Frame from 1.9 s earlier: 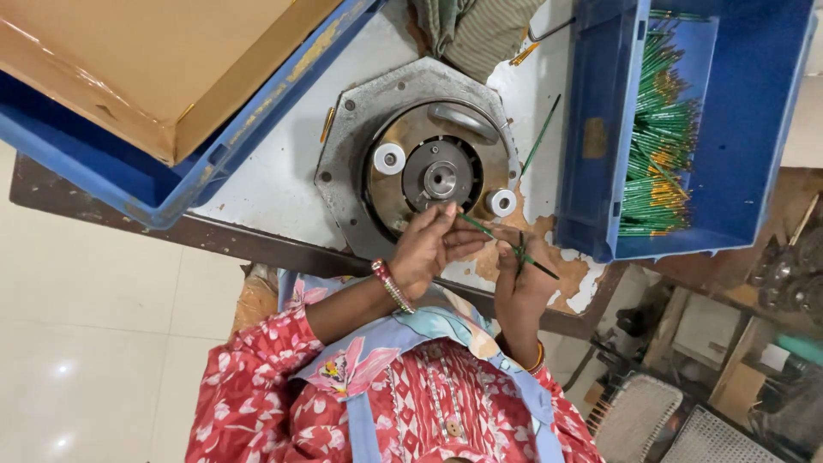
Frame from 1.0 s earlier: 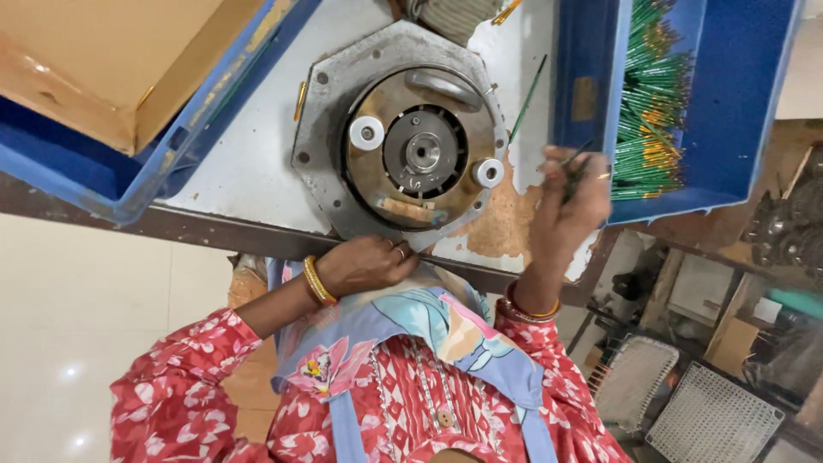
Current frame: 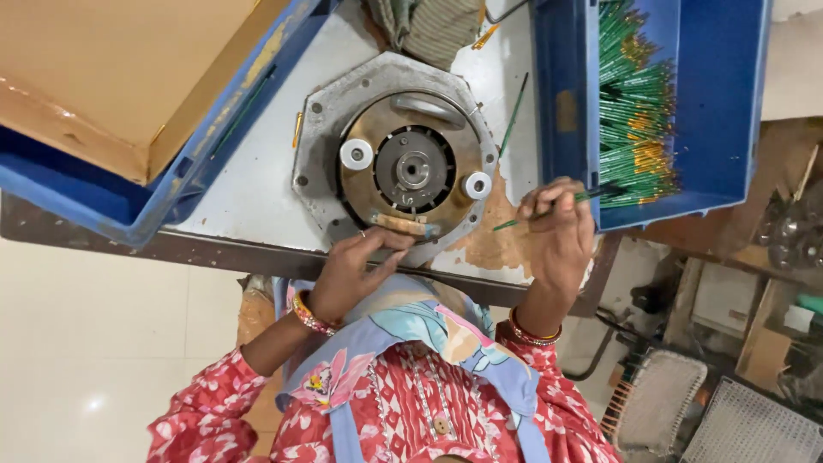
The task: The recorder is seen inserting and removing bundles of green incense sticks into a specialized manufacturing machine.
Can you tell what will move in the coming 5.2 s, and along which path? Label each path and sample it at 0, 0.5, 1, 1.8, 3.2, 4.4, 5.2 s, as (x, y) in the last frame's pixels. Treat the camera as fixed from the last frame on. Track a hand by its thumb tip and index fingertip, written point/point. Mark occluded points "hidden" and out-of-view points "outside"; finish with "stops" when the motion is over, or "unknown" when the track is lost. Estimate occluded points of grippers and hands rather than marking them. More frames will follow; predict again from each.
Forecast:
green stick with gold tip: (556, 208) (488, 211) (471, 212) (434, 174) (633, 194) (507, 206) (490, 218)
shallow cardboard box: (116, 64) (116, 64) (116, 64) (116, 64) (93, 54) (107, 47) (127, 80)
large blue plastic crate: (122, 96) (122, 96) (122, 96) (99, 129) (57, 85) (69, 58) (165, 80)
left hand: (404, 263)/(403, 253) (417, 246)/(420, 234) (412, 216)/(408, 191) outside (195, 166)/(196, 143) (225, 185)/(234, 170) (178, 192)/(180, 186)
right hand: (576, 203)/(552, 204) (511, 200)/(486, 195) (468, 208)/(458, 205) (418, 178)/(425, 178) (614, 180)/(630, 179) (517, 209)/(498, 206) (534, 198)/(499, 203)

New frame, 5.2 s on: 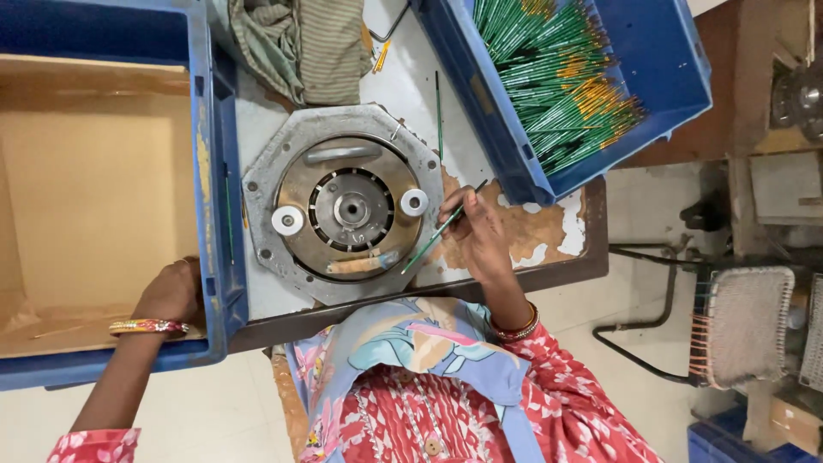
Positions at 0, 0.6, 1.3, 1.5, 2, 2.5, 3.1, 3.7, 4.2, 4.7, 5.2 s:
green stick with gold tip: (442, 228) (450, 229) (423, 229) (421, 231) (407, 238) (376, 200) (359, 247) (332, 256) (327, 263) (323, 265) (325, 278)
left hand: (188, 286)/(189, 280) (197, 278)/(195, 277) (360, 263)/(349, 242) (360, 260)/(348, 244) (359, 254)/(353, 232) (306, 228)/(287, 197) (323, 253)/(331, 234) (312, 258)/(295, 235) (282, 252)/(285, 231) (273, 255)/(282, 253) (294, 256)/(300, 256)
right hand: (477, 195)/(448, 210) (478, 197)/(455, 207) (459, 216)/(440, 215) (454, 218)/(439, 217) (424, 229)/(417, 230) (375, 205)/(373, 198) (384, 252)/(381, 239) (368, 282)/(361, 277) (369, 286)/(358, 290) (369, 282)/(355, 277) (356, 316)/(340, 284)

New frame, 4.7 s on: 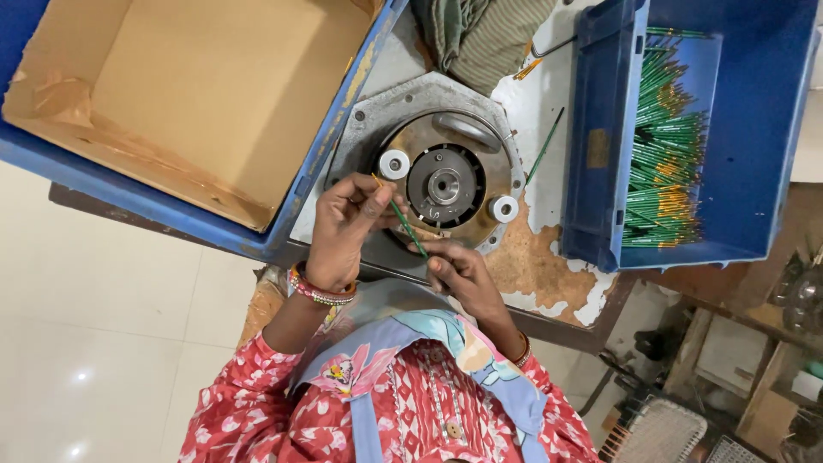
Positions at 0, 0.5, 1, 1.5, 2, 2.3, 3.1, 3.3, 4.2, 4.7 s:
green stick with gold tip: (408, 226) (405, 239) (733, 243) hidden hidden hidden hidden hidden hidden hidden
shallow cardboard box: (199, 84) (199, 84) (199, 84) (184, 38) (209, 25) (202, 17) (35, 20) outside (121, 93) (121, 93)
left hand: (384, 194)/(387, 196) (397, 204)/(397, 207) (174, 146)/(185, 132) (237, 199)/(238, 185) (256, 172)/(261, 156) (235, 163)/(242, 164) (213, 256)/(234, 226) (203, 184)/(227, 160) (317, 27)/(319, 20) (346, 27)/(346, 22)
right hand: (433, 261)/(416, 250) (411, 287)/(407, 250) (681, 238)/(697, 233) (664, 214)/(671, 211) (674, 212)/(679, 215) (666, 211)/(675, 215) (665, 208)/(670, 213) (666, 209)/(669, 213) (660, 201)/(666, 200) (667, 198)/(668, 202)

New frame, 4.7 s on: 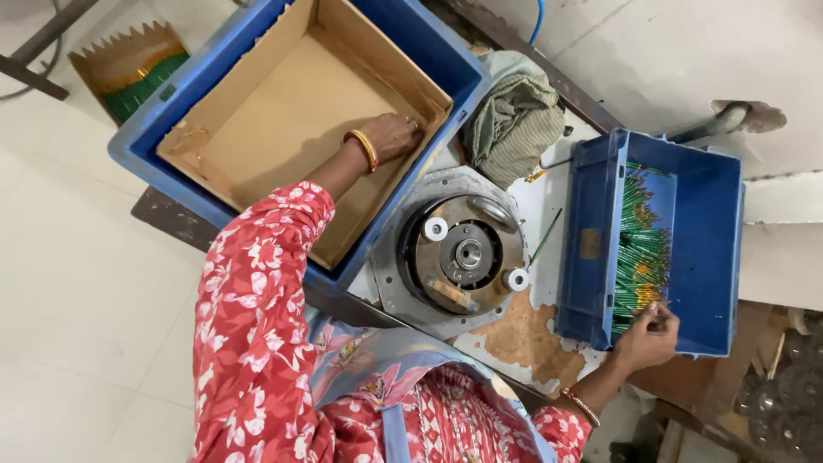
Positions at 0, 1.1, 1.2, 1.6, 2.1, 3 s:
cardboard-covered chair: (266, 393) (266, 393) (266, 393) (266, 393) outside outside
left hand: (412, 138)/(411, 135) (358, 286)/(357, 276) (361, 296)/(362, 288) (231, 355)/(222, 366) (240, 342)/(231, 347) (257, 428)/(260, 437)

